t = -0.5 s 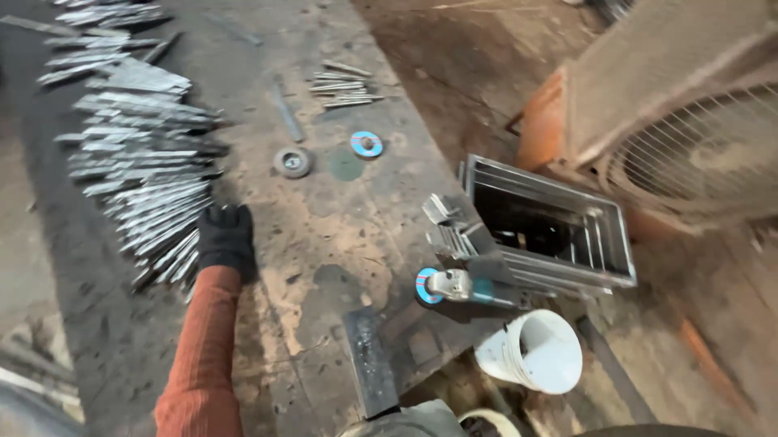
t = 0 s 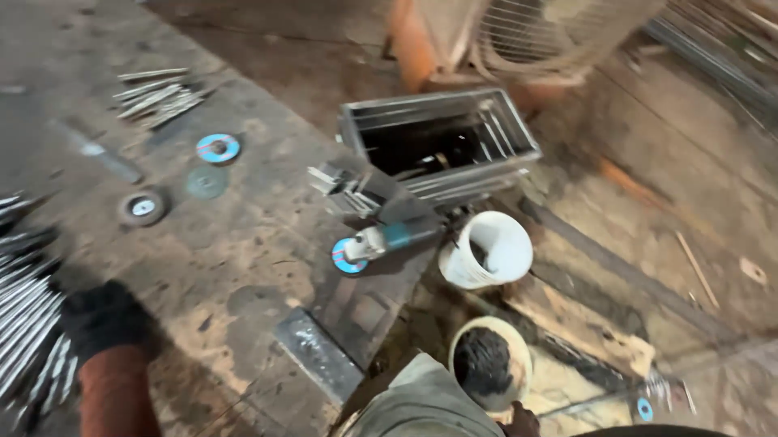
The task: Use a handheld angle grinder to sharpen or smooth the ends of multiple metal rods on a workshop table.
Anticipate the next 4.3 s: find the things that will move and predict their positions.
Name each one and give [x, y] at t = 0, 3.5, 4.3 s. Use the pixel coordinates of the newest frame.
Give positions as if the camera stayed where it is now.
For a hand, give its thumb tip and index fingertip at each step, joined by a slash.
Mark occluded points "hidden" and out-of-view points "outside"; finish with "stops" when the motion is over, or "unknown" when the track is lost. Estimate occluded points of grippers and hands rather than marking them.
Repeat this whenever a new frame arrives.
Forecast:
right hand: [494, 422]/[513, 397] [515, 399]/[517, 397] [516, 375]/[504, 385]

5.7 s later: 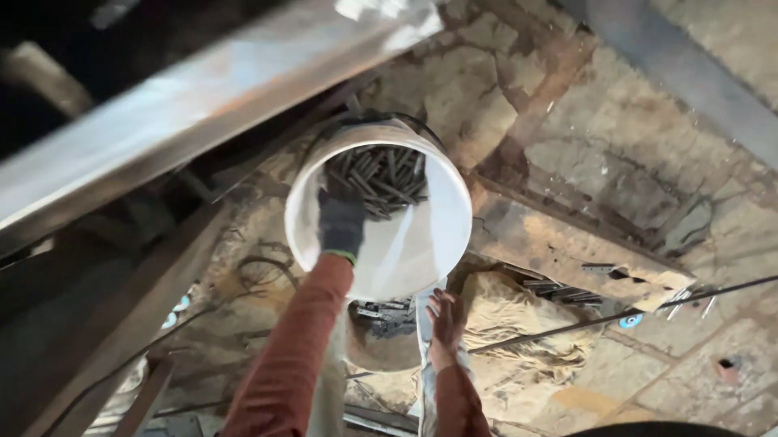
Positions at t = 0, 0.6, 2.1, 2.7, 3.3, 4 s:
white plastic bucket of metal rods: [378, 209] [379, 226] [393, 247] [431, 277] [439, 289] [467, 305]
handful of short metal rods: hidden hidden [420, 247] [431, 306] [435, 322] [445, 346]
left hand: [359, 194]/[353, 182] [348, 202]/[339, 197] [433, 270]/[427, 254] [443, 322]/[444, 313] [452, 332]/[449, 325] [460, 347]/[457, 339]
right hand: [443, 299]/[442, 293] [428, 307]/[432, 295] [453, 330]/[460, 319] [486, 361]/[487, 349] [504, 367]/[516, 347] [526, 388]/[552, 363]

